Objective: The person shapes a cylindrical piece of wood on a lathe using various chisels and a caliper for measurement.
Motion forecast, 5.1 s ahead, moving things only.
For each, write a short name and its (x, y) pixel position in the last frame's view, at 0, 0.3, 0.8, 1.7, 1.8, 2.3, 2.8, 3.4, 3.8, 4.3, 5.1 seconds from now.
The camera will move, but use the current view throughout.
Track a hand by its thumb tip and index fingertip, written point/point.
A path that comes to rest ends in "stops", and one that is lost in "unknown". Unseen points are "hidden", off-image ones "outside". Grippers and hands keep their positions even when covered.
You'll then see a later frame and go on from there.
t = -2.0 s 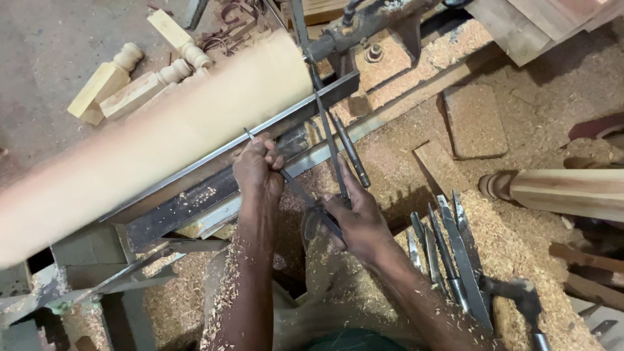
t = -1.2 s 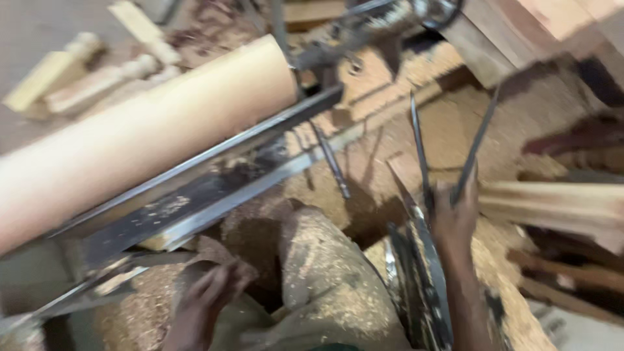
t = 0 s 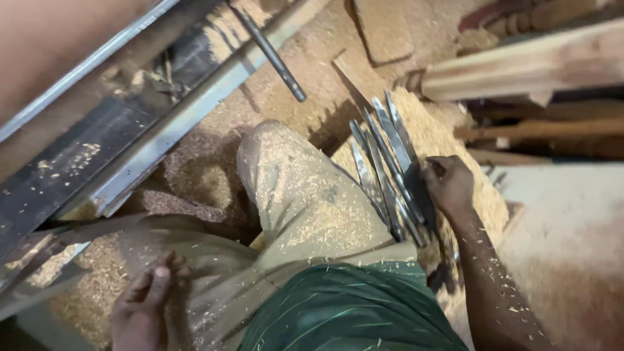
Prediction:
thin gouge with black handle: (383, 190) (383, 190) (390, 199) (361, 184) (328, 201) (290, 212) (267, 183) (259, 180) (260, 175) (261, 173) (262, 168)
left hand: (161, 272)/(170, 259) (127, 295)/(139, 280) outside/(158, 336) (284, 193)/(290, 170) (278, 161)/(307, 142) (147, 80)/(197, 76) (152, 57)/(163, 58) (131, 44)/(168, 57) (141, 40)/(178, 49) (139, 40)/(161, 47) (123, 41)/(154, 49)
right hand: (425, 164)/(433, 156) (389, 179)/(395, 169) (360, 188)/(369, 181) (364, 175)/(359, 175) (337, 181)/(338, 185) (328, 258)/(312, 214) (303, 236)/(294, 194) (294, 236)/(289, 197) (299, 227)/(292, 198) (296, 234)/(287, 191) (303, 226)/(297, 189)

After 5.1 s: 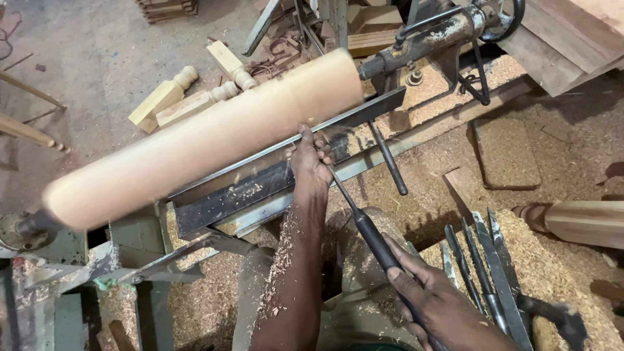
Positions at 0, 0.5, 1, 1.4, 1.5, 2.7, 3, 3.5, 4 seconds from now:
thin gouge with black handle: (363, 222) (360, 222) (364, 217) (364, 215) (364, 214) (360, 213) (359, 215) (360, 212) (359, 210)

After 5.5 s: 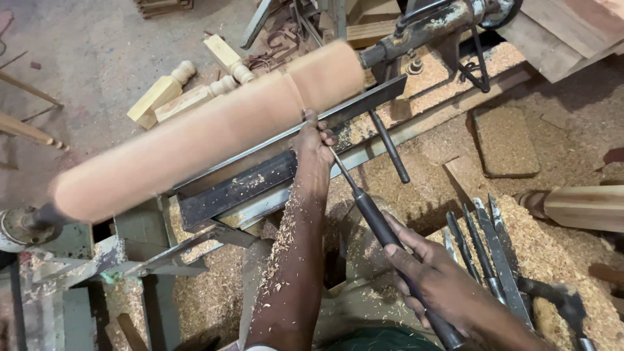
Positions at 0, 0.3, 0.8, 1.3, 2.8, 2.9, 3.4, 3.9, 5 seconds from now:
thin gouge with black handle: (364, 202) (362, 199) (462, 234) (472, 297) (456, 253) (456, 253) hidden hidden hidden
flat steel chisel with pointed tip: (450, 250) (450, 250) (450, 250) (450, 250) (467, 293) (484, 288) (419, 196) (360, 180) (359, 173)
left hand: (309, 109)/(316, 115) (307, 110)/(314, 116) (390, 158)/(390, 158) (268, 245)/(279, 237) (253, 279)/(261, 265) (268, 273)/(273, 258) (423, 191)/(425, 196) (306, 140)/(324, 137) (289, 126)/(314, 134)
right hand: (385, 254)/(390, 223) (382, 250)/(386, 217) (467, 262)/(471, 277) (466, 301)/(485, 314) (473, 235)/(479, 242) (510, 232)/(515, 234) (424, 183)/(428, 161) (383, 218)/(377, 190) (370, 209)/(365, 185)

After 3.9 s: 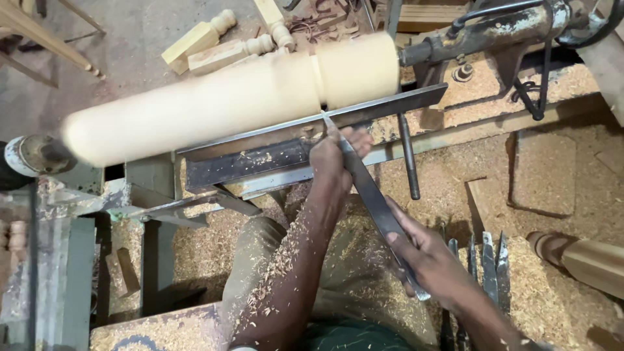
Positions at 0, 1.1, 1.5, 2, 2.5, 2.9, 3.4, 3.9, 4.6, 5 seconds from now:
flat steel chisel with pointed tip: (375, 205) (375, 198) (394, 191) (384, 193) (379, 198) (376, 196) (388, 188) (390, 192) (405, 182) (381, 198)
left hand: (332, 132)/(351, 133) (317, 113)/(341, 126) (314, 118)/(342, 127) (310, 116)/(338, 127) (312, 113)/(335, 124) (314, 110)/(331, 122) (319, 109)/(333, 122) (314, 112)/(329, 125) (304, 124)/(324, 127) (310, 116)/(330, 126)
right hand: (393, 238)/(394, 204) (380, 228)/(383, 197) (411, 217)/(402, 189) (392, 224)/(387, 194) (382, 222)/(378, 190) (382, 221)/(380, 190) (393, 212)/(385, 184) (396, 210)/(390, 183) (416, 200)/(395, 171) (390, 221)/(388, 193)

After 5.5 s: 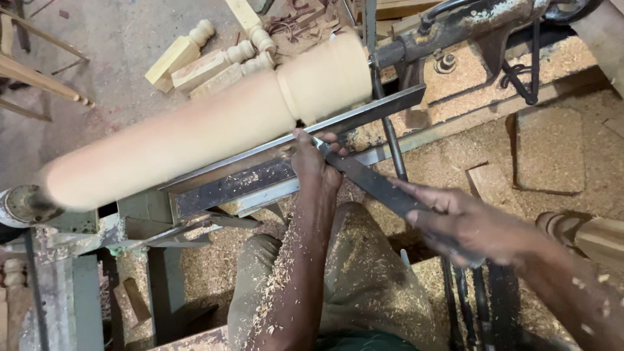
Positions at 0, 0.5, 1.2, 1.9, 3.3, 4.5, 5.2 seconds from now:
flat steel chisel with pointed tip: (392, 197) (429, 216) (445, 327) (445, 327) hidden hidden hidden
long round steel gouge: hidden hidden (487, 304) (488, 324) (409, 259) (394, 230) (398, 226)
left hand: (293, 129)/(317, 133) (327, 209)/(338, 203) (269, 278)/(285, 272) (260, 301)/(278, 291) (364, 178)/(394, 179) (341, 119)/(377, 135) (339, 118)/(374, 145)
right hand: (414, 214)/(392, 187) (460, 239)/(460, 247) outside (485, 313)/(504, 316) (438, 320)/(440, 285) (423, 284)/(423, 257) (427, 276)/(427, 254)

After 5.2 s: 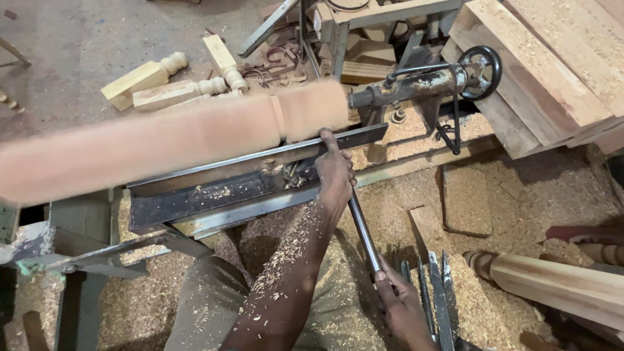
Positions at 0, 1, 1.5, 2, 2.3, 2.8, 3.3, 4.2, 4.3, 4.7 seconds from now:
long round steel gouge: (361, 226) (375, 223) (378, 221) (388, 213) (379, 218) (373, 221) (379, 220) (393, 203) (393, 204) (381, 209)
left hand: (323, 131)/(347, 158) (340, 125)/(363, 152) (346, 122)/(366, 148) (335, 125)/(357, 145) (317, 126)/(343, 146) (322, 127)/(348, 148) (329, 126)/(353, 147) (324, 121)/(351, 135) (323, 122)/(350, 137) (312, 124)/(336, 141)
right hand: (379, 277)/(378, 261) (387, 269)/(386, 246) (393, 268)/(394, 252) (417, 261)/(411, 243) (412, 266)/(403, 247) (398, 273)/(394, 256) (403, 272)/(399, 252) (427, 245)/(419, 239) (426, 246)/(419, 237) (415, 254)/(407, 241)

